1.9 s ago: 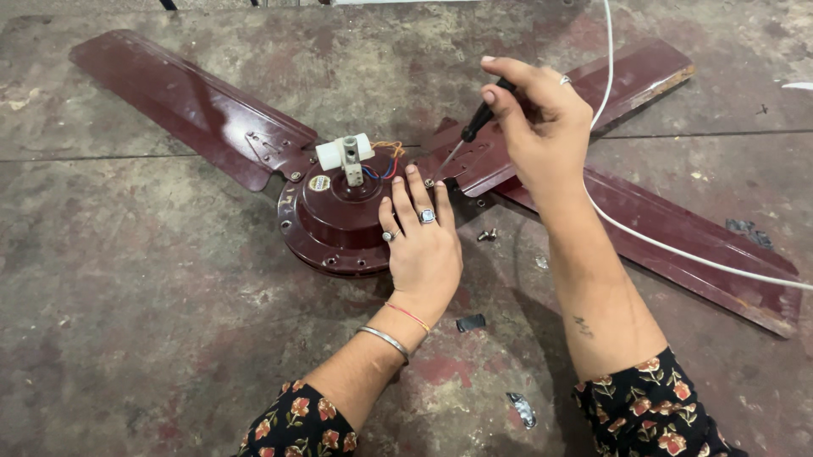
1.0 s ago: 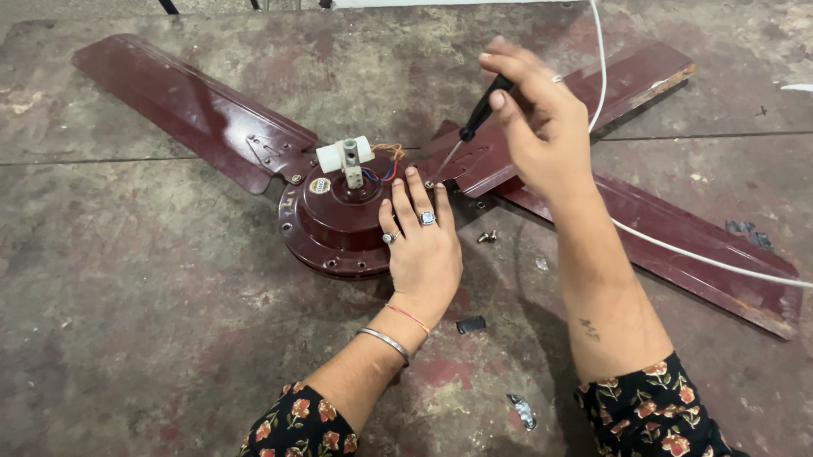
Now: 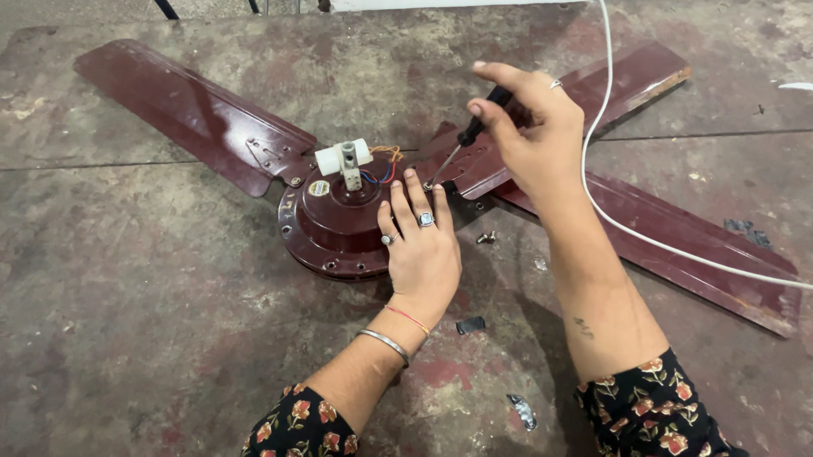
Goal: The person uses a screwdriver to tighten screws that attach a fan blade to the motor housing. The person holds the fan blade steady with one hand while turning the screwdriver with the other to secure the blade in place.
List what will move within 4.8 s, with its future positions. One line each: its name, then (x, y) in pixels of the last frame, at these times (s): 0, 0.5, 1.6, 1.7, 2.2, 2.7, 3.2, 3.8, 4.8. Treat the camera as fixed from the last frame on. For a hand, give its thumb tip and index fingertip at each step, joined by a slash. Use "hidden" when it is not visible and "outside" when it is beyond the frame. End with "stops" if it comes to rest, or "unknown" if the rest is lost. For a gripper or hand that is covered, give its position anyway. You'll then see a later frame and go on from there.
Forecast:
right hand: (479, 106)/(487, 68) (493, 98)/(485, 55) (500, 82)/(494, 59) (506, 100)/(497, 60) (495, 101)/(509, 82) (481, 108)/(494, 71) (478, 96)/(478, 63) (484, 105)/(493, 57) (481, 109)/(490, 57)

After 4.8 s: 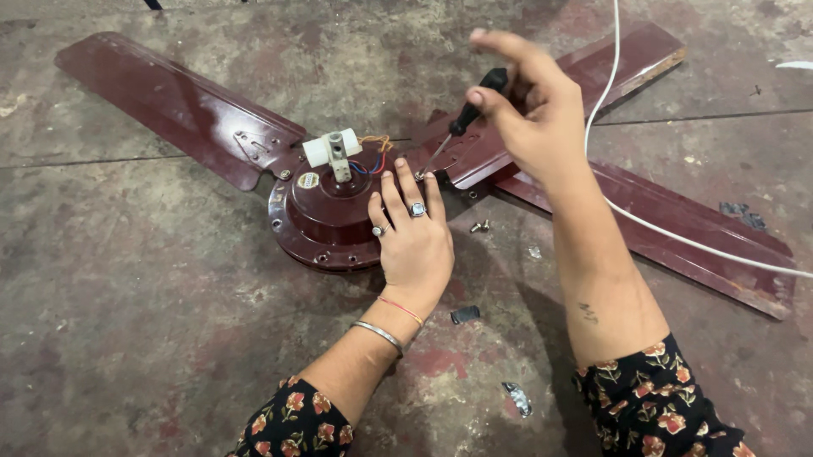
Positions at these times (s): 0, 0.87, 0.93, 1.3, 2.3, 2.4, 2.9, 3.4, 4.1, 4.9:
black-handled screwdriver: (461, 123) (459, 126) (460, 125) (448, 126) (455, 126) (454, 127) (450, 129) (460, 132) (481, 188) (502, 199)
maroon fan blade: (584, 85) (584, 85) (584, 85) (584, 85) (584, 85) (584, 85) (584, 85) (584, 85) (555, 109) (551, 129)
left hand: (434, 213)/(423, 176) (433, 213)/(424, 174) (433, 214)/(424, 174) (431, 215)/(422, 176) (432, 215)/(423, 175) (432, 214)/(422, 176) (432, 215)/(422, 176) (432, 214)/(424, 176) (429, 204)/(409, 173) (426, 228)/(414, 191)
right hand: (471, 94)/(479, 40) (473, 100)/(480, 27) (468, 100)/(481, 33) (464, 99)/(465, 45) (459, 94)/(461, 65) (463, 98)/(458, 66) (472, 99)/(476, 51) (443, 110)/(471, 104) (466, 194)/(466, 138) (480, 192)/(483, 153)

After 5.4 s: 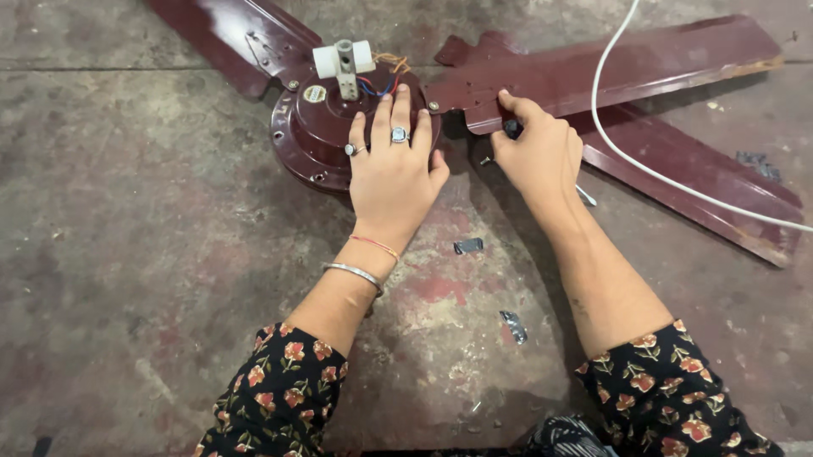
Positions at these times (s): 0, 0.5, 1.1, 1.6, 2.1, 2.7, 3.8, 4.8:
black-handled screwdriver: (523, 140) (524, 64) (496, 35) (494, 34) stops
maroon fan blade: (603, 79) (623, 41) stops
left hand: (437, 153)/(421, 111) (437, 157)/(434, 114) (436, 155)/(433, 114) (439, 156)/(434, 113) (449, 165)/(433, 113) stops
right hand: (497, 126)/(505, 90) (507, 74)/(545, 48) (524, 8)/outside (522, 7)/outside outside (503, 1)/outside outside outside

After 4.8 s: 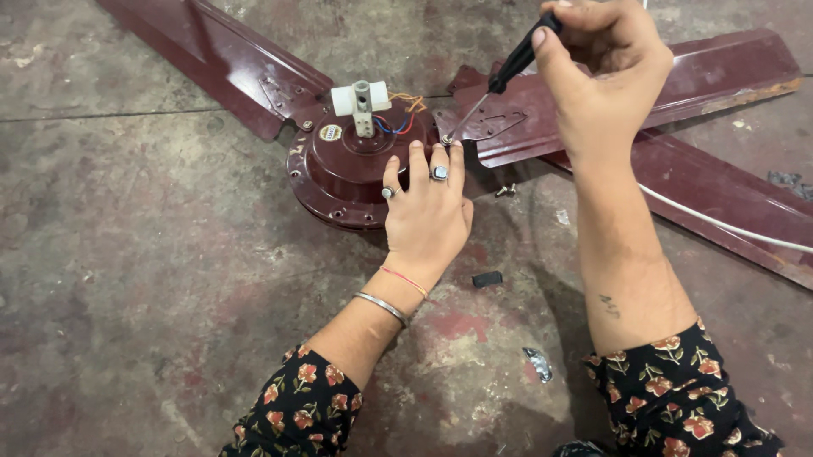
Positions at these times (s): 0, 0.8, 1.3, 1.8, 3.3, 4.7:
left hand: (460, 196)/(452, 144) (457, 193)/(451, 144) (459, 193)/(452, 142) (458, 187)/(450, 142) (453, 185)/(455, 144) (468, 141)/(468, 106)
right hand: (540, 32)/(565, 16) (542, 26)/(566, 14) (532, 24)/(554, 19) (530, 25)/(550, 13) (534, 27)/(550, 15) (523, 48)/(555, 4)

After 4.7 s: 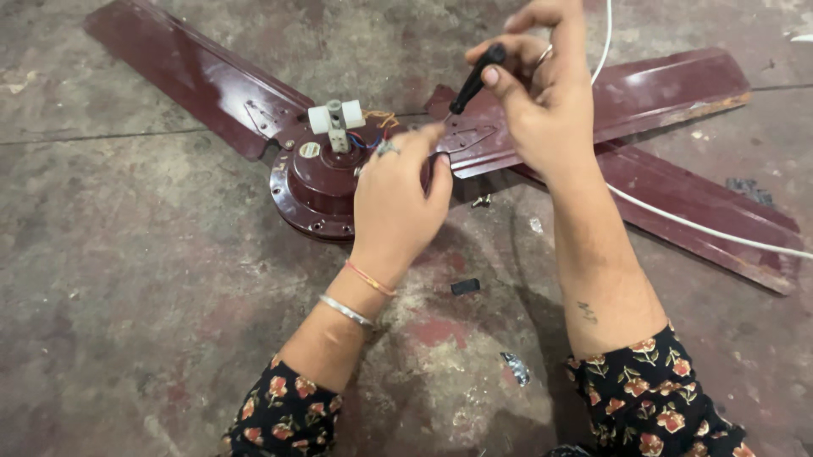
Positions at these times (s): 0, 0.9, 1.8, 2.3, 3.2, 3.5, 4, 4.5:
black-handled screwdriver: (462, 99) (426, 101) (450, 92) (445, 109) (465, 96) (465, 95) (461, 100) (460, 100)
left hand: (443, 159)/(442, 126) (441, 115)/(418, 86) (446, 111)/(451, 24) (447, 131)/(446, 32) (414, 133)/(403, 44) (405, 155)/(419, 72) (410, 156)/(426, 85) (411, 155)/(425, 88)
right hand: (489, 72)/(515, 33) (429, 138)/(422, 75) (471, 91)/(454, 62) (447, 120)/(457, 77) (497, 68)/(500, 40) (498, 66)/(504, 36) (490, 70)/(495, 41) (489, 72)/(494, 43)

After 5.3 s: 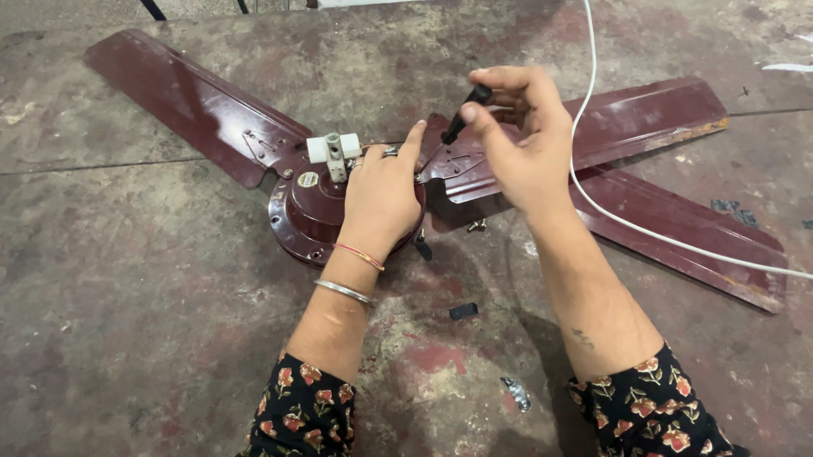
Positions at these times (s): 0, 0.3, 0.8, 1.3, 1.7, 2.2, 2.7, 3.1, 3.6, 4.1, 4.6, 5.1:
black-handled screwdriver: (453, 131) (456, 133) (455, 132) (456, 136) (451, 133) (455, 136) (457, 130) (456, 138) (455, 132) (443, 134) (433, 138) (440, 138)
left hand: (406, 182)/(420, 119) (404, 184)/(422, 119) (407, 183)/(423, 120) (405, 185)/(423, 121) (407, 186)/(423, 124) (407, 184)/(423, 124) (412, 185)/(423, 125) (408, 183)/(423, 123) (442, 161)/(453, 80) (446, 151)/(429, 82) (439, 154)/(430, 79) (433, 160)/(438, 80)
right hand: (468, 113)/(484, 81) (477, 106)/(483, 84) (478, 111)/(472, 87) (477, 107)/(486, 89) (464, 112)/(480, 86) (470, 109)/(477, 87) (486, 103)/(479, 75) (470, 111)/(497, 92) (475, 115)/(474, 97) (442, 141)/(454, 113) (448, 150)/(448, 125) (460, 134)/(440, 116)

